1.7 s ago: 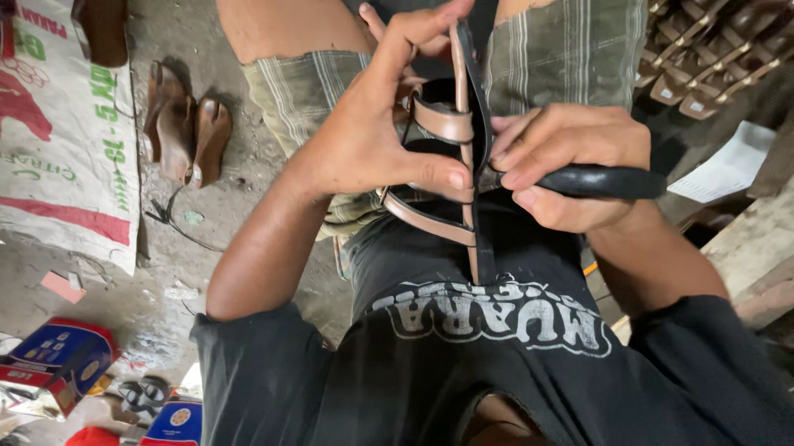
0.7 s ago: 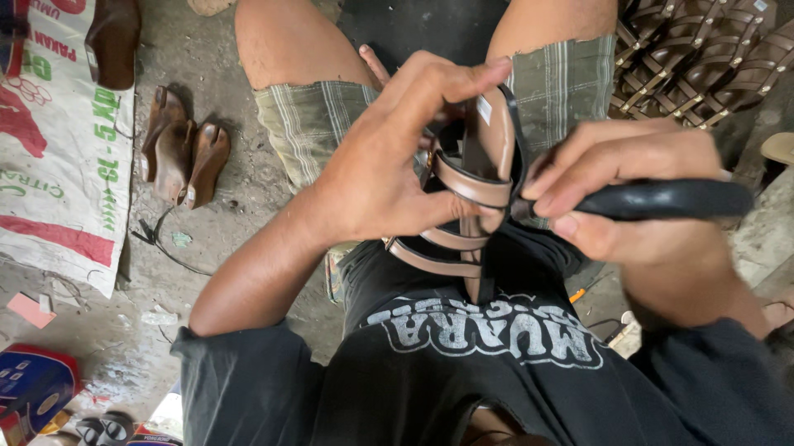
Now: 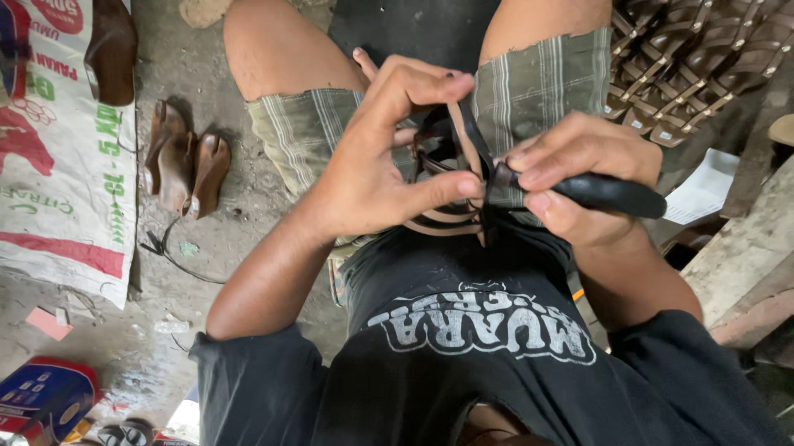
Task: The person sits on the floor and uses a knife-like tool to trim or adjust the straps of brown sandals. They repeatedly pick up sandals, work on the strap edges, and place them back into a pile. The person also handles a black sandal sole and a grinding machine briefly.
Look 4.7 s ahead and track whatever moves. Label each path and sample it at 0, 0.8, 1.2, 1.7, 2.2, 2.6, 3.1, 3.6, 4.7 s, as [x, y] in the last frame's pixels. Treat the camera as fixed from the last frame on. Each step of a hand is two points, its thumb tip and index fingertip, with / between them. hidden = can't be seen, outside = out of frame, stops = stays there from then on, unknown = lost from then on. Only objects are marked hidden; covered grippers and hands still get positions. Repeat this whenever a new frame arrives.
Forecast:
brown strappy sandal with black sole: [459, 173] [474, 172] [479, 179] [484, 181] [469, 152] [476, 194] [453, 206] [449, 211] [438, 191]
black-handled hammer tool: [583, 192] [605, 217] [631, 230] [661, 216] [620, 208] [605, 230] [575, 249] [573, 247] [547, 265]
left hand: [472, 193]/[457, 96] [494, 189]/[483, 117] [505, 201]/[495, 133] [514, 199]/[508, 139] [502, 204]/[508, 63] [496, 247]/[522, 131] [478, 253]/[513, 181] [478, 254]/[482, 231] [447, 252]/[434, 127]
right hand: [530, 190]/[530, 178] [544, 207]/[545, 196] [558, 214]/[560, 204] [570, 209]/[572, 196] [553, 203]/[553, 195] [543, 243]/[541, 230] [521, 253]/[521, 245] [522, 261]/[520, 251] [494, 281]/[500, 250]

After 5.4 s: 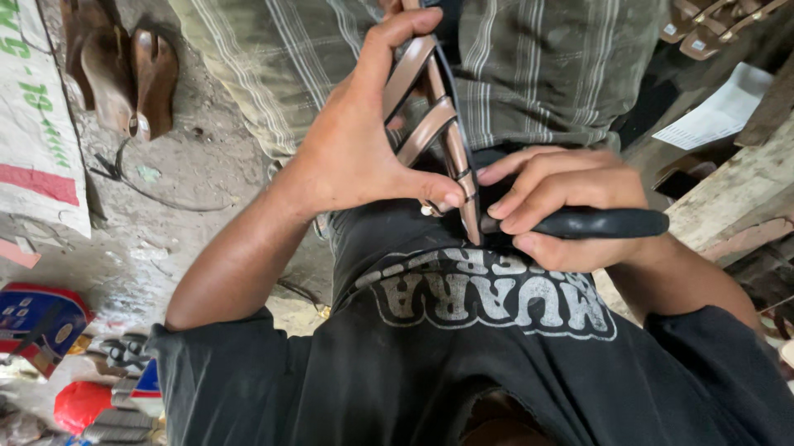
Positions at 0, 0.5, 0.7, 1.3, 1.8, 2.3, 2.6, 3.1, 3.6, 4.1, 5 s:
brown strappy sandal with black sole: [437, 118] [445, 134] [457, 137] [472, 126] [444, 131] [448, 129] [454, 137] [462, 141] [476, 145] [430, 48] outside
black-handled hammer tool: [577, 223] [587, 219] [594, 218] [601, 193] [587, 195] [591, 193] [588, 166] [609, 136] [641, 118] [536, 119] hidden
left hand: [460, 203]/[424, 21] [464, 219]/[447, 64] [481, 238]/[471, 87] [478, 225]/[483, 93] [455, 211]/[435, 26] [461, 192]/[453, 20] [445, 179]/[458, 31] [448, 158]/[473, 17] [471, 157]/[501, 22] outside [477, 39]/outside
right hand: [510, 236]/[513, 223] [526, 233]/[529, 220] [519, 244]/[520, 233] [533, 224]/[534, 213] [537, 221]/[535, 208] [525, 217]/[524, 202] [526, 193]/[525, 177] [544, 170]/[543, 152] [542, 171]/[529, 146] [558, 141]/[557, 59] [526, 56]/[524, 19]

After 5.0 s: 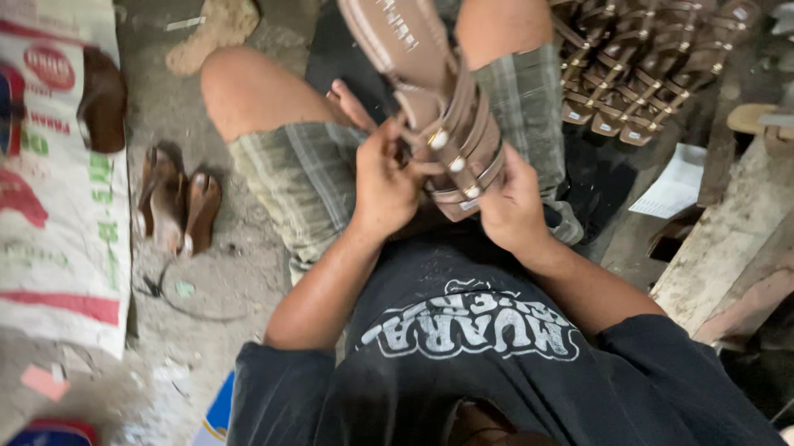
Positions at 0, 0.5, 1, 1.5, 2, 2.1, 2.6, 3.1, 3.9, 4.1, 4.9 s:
brown strappy sandal with black sole: [431, 105] [444, 102] [433, 114] [405, 141] [382, 147] [377, 148] [565, 39] outside outside outside [592, 97]
left hand: [438, 160]/[427, 123] [431, 166]/[429, 128] [437, 112]/[432, 99] [391, 116]/[392, 89] [324, 87]/[340, 65] [314, 82]/[331, 61] outside outside outside outside [361, 0]/outside
right hand: [472, 166]/[467, 145] [479, 169]/[476, 146] [466, 191]/[465, 161] [457, 204]/[453, 176] [450, 219]/[445, 198] [450, 221]/[444, 207] [578, 78]/[579, 64] [488, 2]/[480, 17] unknown

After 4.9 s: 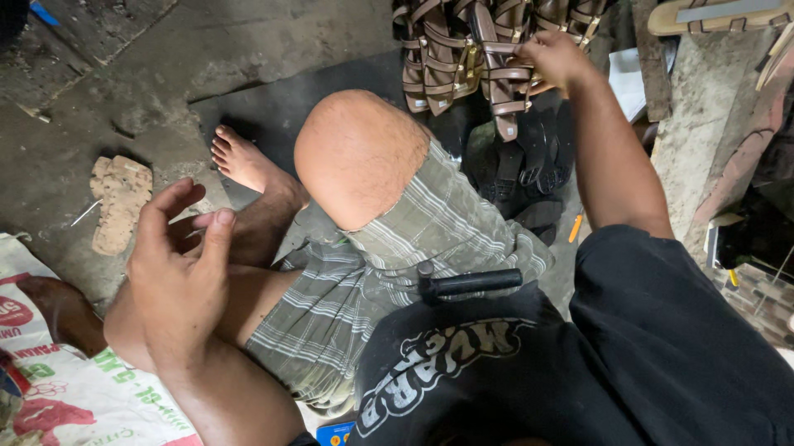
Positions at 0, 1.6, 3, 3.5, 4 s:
brown strappy sandal with black sole: [501, 68] [481, 50] [424, 53] [424, 71] [424, 71]
left hand: [224, 213]/[186, 184] outside unknown
right hand: [516, 47]/[515, 51] [497, 81]/[492, 77] [433, 100]/[438, 94] [490, 103]/[487, 95] [504, 158]/[498, 170]

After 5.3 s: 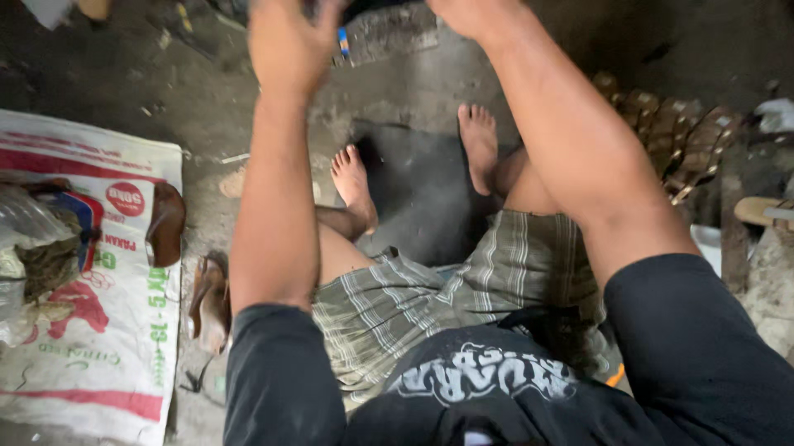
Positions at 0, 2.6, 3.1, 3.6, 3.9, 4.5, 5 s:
black rubber sandal sole: hidden outside outside outside outside [511, 276] [552, 260]

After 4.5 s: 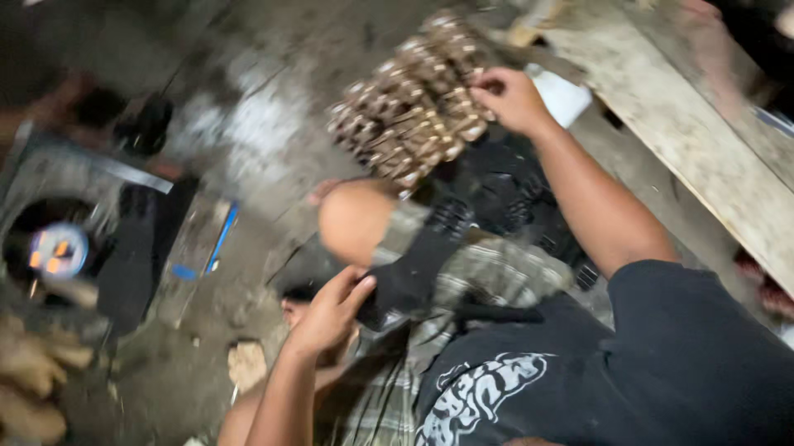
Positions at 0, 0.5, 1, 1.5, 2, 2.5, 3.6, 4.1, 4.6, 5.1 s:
black rubber sandal sole: [416, 266] [428, 223] [428, 223] [428, 223] [428, 223] [428, 223] [428, 223] [428, 223] [428, 223] hidden
brown strappy sandal with bare tan underside: hidden hidden hidden hidden [267, 277] [128, 293] hidden hidden [69, 231] [306, 322]
left hand: [371, 280]/[373, 281] [316, 285]/[304, 280] [303, 269]/[285, 266] [339, 246]/[323, 219] [164, 297]/[247, 221] [119, 289]/[69, 295] [202, 239]/[166, 247] [201, 240]/[167, 244] [15, 333]/outside [228, 365]/[176, 364]
right hand: [473, 88]/[474, 80] outside outside outside [213, 165]/[159, 175] [146, 229]/[96, 211] unknown

